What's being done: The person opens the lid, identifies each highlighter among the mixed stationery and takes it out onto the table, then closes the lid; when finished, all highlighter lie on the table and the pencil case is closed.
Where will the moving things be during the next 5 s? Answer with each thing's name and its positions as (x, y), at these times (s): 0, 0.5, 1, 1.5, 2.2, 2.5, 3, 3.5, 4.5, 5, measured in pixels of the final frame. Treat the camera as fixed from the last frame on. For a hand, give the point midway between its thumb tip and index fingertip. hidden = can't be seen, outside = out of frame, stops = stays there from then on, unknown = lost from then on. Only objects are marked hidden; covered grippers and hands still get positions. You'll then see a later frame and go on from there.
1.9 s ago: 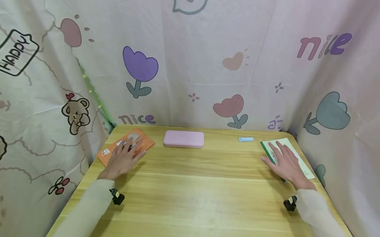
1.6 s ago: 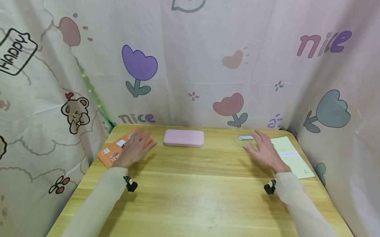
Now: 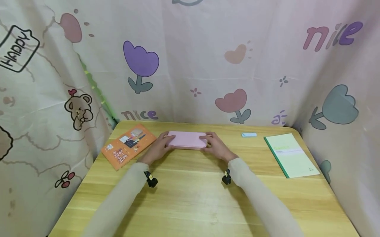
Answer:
pink pencil case: (187, 140) (182, 153) (180, 158) (180, 158) (179, 158) (180, 158) (180, 156) (180, 154) (181, 150) (181, 150)
left hand: (171, 141) (164, 155) (163, 160) (169, 162) (168, 159) (168, 156) (164, 143) (153, 145) (164, 157) (164, 157)
right hand: (197, 144) (194, 159) (188, 162) (183, 161) (184, 161) (185, 160) (202, 155) (194, 150) (184, 157) (180, 158)

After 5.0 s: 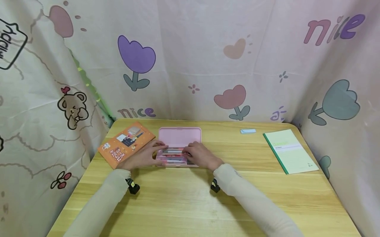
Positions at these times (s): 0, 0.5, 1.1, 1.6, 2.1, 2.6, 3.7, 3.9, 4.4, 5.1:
orange highlighter: hidden (174, 153) (191, 145) (224, 140) stops
right hand: (179, 156) (178, 156) (198, 143) (231, 139) (229, 143) (229, 142) (223, 138) (208, 139) (181, 153) (178, 155)

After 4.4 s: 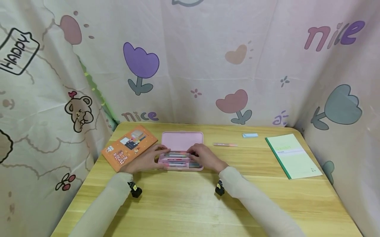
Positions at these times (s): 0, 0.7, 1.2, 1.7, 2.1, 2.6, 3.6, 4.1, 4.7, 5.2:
pale blue highlighter: (179, 155) (178, 156) (177, 156) (180, 154) (205, 146) (226, 151) stops
right hand: (183, 156) (180, 159) (181, 157) (185, 153) (211, 146) (235, 151) (234, 151) (234, 152) (234, 151) (209, 148)

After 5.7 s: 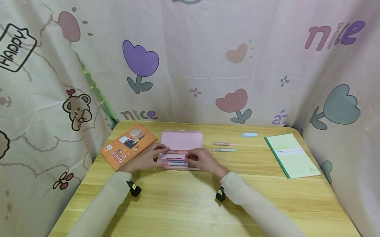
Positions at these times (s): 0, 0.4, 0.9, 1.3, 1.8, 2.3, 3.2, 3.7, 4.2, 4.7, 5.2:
peach highlighter: (176, 165) (176, 165) (176, 165) (175, 164) (174, 162) (188, 156) (226, 158) stops
right hand: (182, 161) (179, 166) (179, 166) (181, 165) (178, 166) (194, 158) (232, 160) (231, 160) (230, 159) (225, 153) (196, 149)

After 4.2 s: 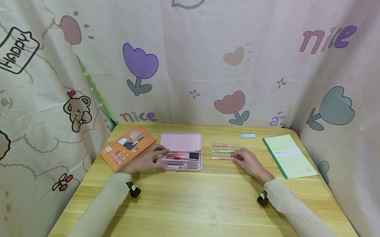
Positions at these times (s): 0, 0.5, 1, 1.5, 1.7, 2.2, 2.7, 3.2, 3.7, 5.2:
coral pink highlighter: (177, 153) (177, 153) (177, 153) (177, 153) (177, 153) (175, 154) (185, 151) (210, 151) (223, 162) hidden
right hand: (229, 160) (224, 153) (195, 150) (179, 156) (178, 156) (178, 157) (192, 151) (218, 152) (231, 165) (206, 161)

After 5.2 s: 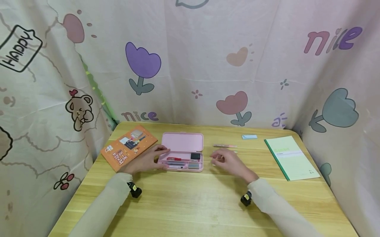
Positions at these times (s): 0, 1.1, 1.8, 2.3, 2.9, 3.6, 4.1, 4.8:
pale purple highlighter: (176, 167) (176, 167) (178, 163) (211, 162) (226, 172) stops
right hand: (208, 161) (180, 169) (185, 164) (216, 164) (233, 174) (231, 174) (232, 174) (208, 159)

